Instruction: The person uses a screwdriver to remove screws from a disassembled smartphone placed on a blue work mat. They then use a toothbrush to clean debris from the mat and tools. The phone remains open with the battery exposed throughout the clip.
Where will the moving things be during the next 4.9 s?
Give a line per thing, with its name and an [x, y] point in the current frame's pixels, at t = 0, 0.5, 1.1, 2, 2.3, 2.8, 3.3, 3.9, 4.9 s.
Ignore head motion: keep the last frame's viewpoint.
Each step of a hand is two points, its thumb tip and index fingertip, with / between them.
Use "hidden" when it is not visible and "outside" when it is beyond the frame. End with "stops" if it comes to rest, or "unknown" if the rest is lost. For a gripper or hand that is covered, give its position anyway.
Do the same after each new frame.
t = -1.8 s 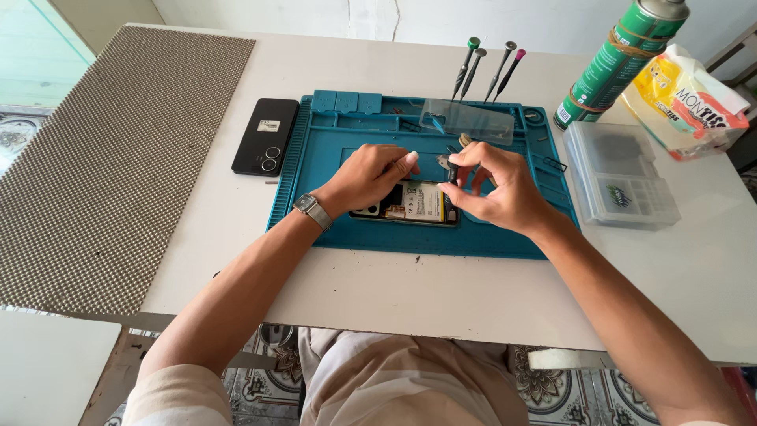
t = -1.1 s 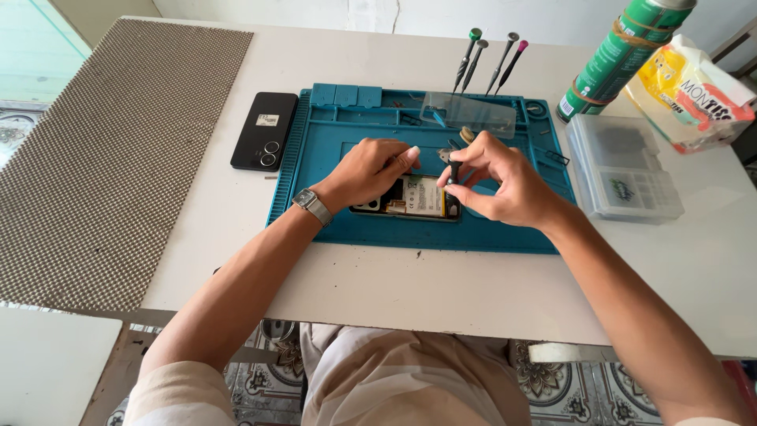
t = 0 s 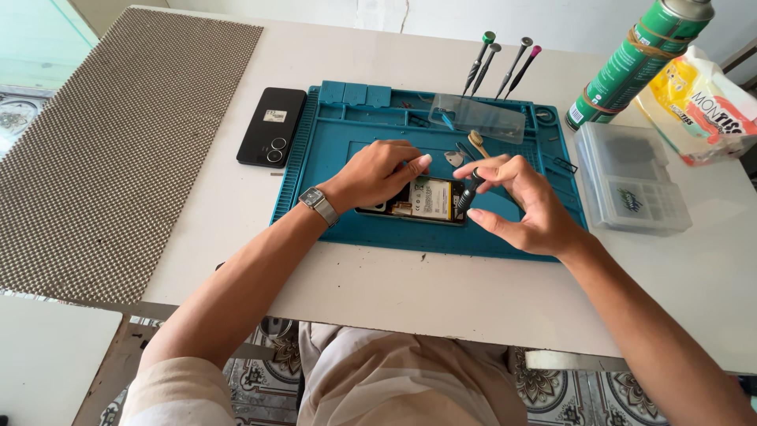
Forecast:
dark grey metal precision screwdriver: [467, 195] [475, 193] [475, 191] [473, 190] [487, 181] [520, 171] [517, 175] [511, 177] [484, 187]
left hand: [429, 162]/[418, 174] [429, 160]/[419, 172] [383, 117]/[379, 126] [395, 145]/[392, 147] [427, 146]/[432, 157] [454, 166]/[456, 185] [457, 173]/[461, 188] [454, 173]/[461, 186] [436, 171]/[429, 173]
right hand: [477, 218]/[487, 185] [480, 213]/[497, 185] [484, 200]/[499, 183] [478, 208]/[489, 177] [488, 195]/[514, 168] [522, 180]/[576, 166] [518, 183]/[569, 167] [515, 186]/[560, 169] [481, 195]/[495, 163]

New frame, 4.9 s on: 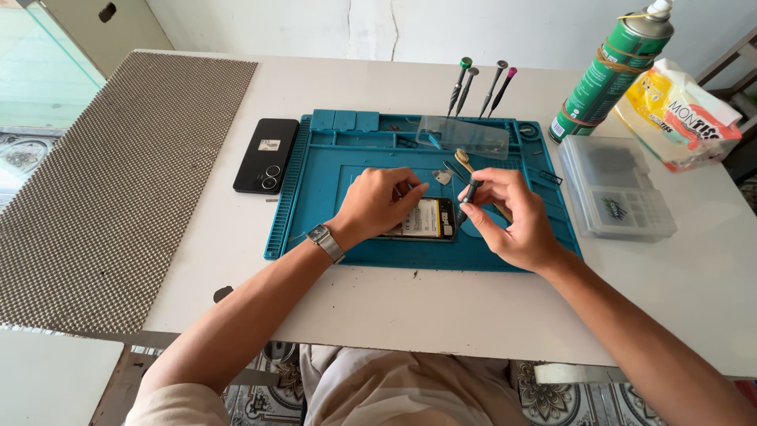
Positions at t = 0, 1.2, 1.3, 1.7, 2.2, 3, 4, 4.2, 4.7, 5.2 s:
left hand: [423, 188]/[418, 190] [426, 192]/[417, 195] [425, 192]/[418, 194] [425, 192]/[418, 194] [425, 191]/[418, 194] [426, 192]/[417, 195] [425, 192]/[416, 195] [426, 193]/[417, 195] [339, 134]/[335, 136] [362, 158]/[360, 156]
right hand: [465, 209]/[476, 177] [464, 211]/[466, 187] [462, 212]/[465, 189] [463, 214]/[465, 188] [460, 223]/[466, 199] [465, 225]/[471, 202] [459, 231]/[468, 194] [462, 223]/[474, 196] [458, 228]/[470, 192] [457, 235]/[466, 190]

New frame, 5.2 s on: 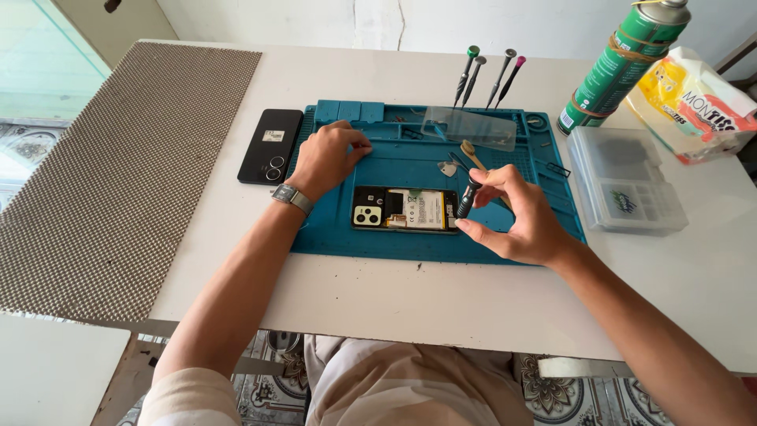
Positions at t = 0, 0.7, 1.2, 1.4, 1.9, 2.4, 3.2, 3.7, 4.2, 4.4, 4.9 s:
dark grey metal precision screwdriver: [467, 199] [467, 198] [483, 188] [505, 179] [506, 181] [504, 180] [500, 171] [480, 178] [476, 180] [474, 181] [378, 138]
left hand: [367, 149]/[365, 146] [374, 152]/[366, 151] [441, 192]/[441, 199] [447, 194]/[446, 207] [451, 201]/[452, 212] [453, 200]/[453, 211] [441, 176]/[445, 187] [439, 236]/[440, 199] [341, 229]/[347, 172] [339, 229]/[347, 180] [339, 226]/[345, 179]
right hand: [463, 228]/[472, 183] [463, 219]/[471, 175] [480, 199]/[503, 163] [507, 187]/[549, 157] [504, 188]/[550, 160] [504, 188]/[547, 160] [498, 176]/[530, 147] [478, 182]/[495, 154] [474, 188]/[491, 156] [473, 188]/[491, 155] [373, 141]/[378, 109]

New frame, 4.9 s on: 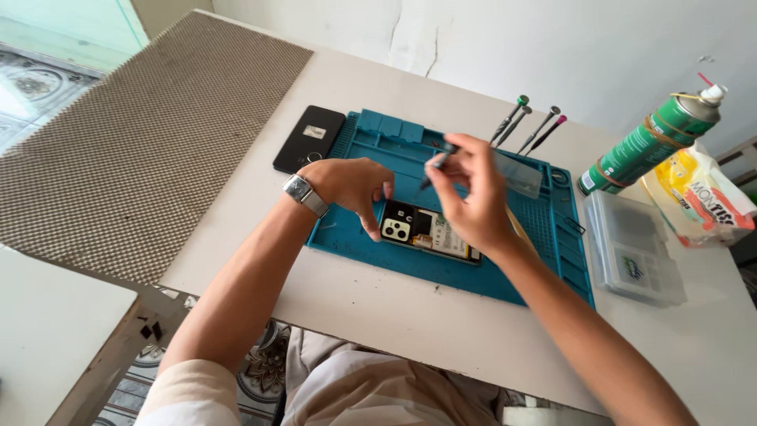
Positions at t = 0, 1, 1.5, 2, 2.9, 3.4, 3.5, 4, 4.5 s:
dark grey metal precision screwdriver: [438, 166] [404, 170] [403, 178] [412, 175] [408, 179] stops
left hand: [371, 240]/[383, 196] [374, 232]/[380, 196] [395, 217]/[382, 196] [415, 210]/[390, 190] [391, 238]/[361, 193] [389, 240]/[364, 191] [389, 240]/[363, 192] [387, 191]/[365, 187] [391, 199]/[365, 186]
right hand: [432, 167]/[446, 140] [398, 177]/[407, 147] [398, 179]/[400, 163] [424, 170]/[424, 156] [406, 192]/[412, 162] [400, 203]/[409, 167] [402, 194]/[407, 170] [409, 188]/[410, 169] [409, 187]/[412, 172]

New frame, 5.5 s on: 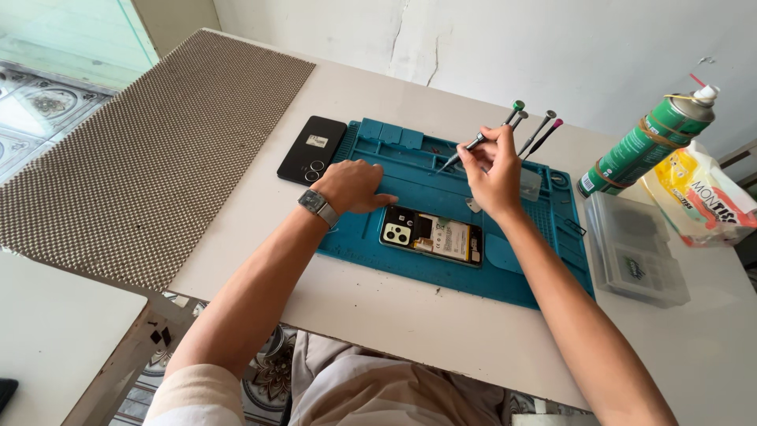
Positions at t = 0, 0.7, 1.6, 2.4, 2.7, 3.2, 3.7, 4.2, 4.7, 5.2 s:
dark grey metal precision screwdriver: [464, 151] [450, 155] [451, 153] [447, 158] [431, 166] [442, 157] stops
left hand: [393, 204]/[365, 190] [400, 199]/[374, 188] [419, 202]/[407, 181] [396, 184]/[400, 178] [394, 190]/[398, 184] [407, 194]/[405, 181] [408, 185]/[403, 183] stops
right hand: [461, 149]/[478, 137] [449, 152]/[465, 142] [449, 152]/[471, 137] [444, 156]/[465, 140] [434, 162]/[451, 145] [443, 154]/[461, 138] stops

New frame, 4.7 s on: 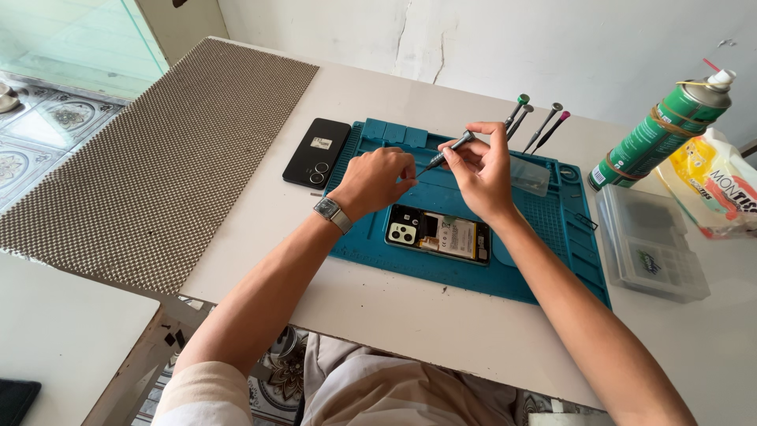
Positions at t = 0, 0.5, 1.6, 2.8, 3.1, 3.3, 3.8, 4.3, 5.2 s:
dark grey metal precision screwdriver: [445, 154] [445, 154] [434, 170] [436, 176] [444, 194] [444, 185] [441, 153] [448, 169] [437, 179]
left hand: [414, 184]/[406, 180] [414, 181]/[407, 179] [417, 158]/[395, 178] [418, 163]/[396, 182] [421, 169]/[403, 180] [426, 184]/[428, 184] [436, 188]/[431, 180] [421, 166]/[407, 184] [410, 153]/[394, 187]
right hand: [448, 150]/[467, 130] [449, 150]/[468, 132] [431, 169]/[438, 143] [423, 178]/[431, 183] [432, 162]/[441, 187] [447, 146]/[447, 179] [427, 158]/[444, 146] [439, 165]/[462, 141] [430, 179]/[449, 158]

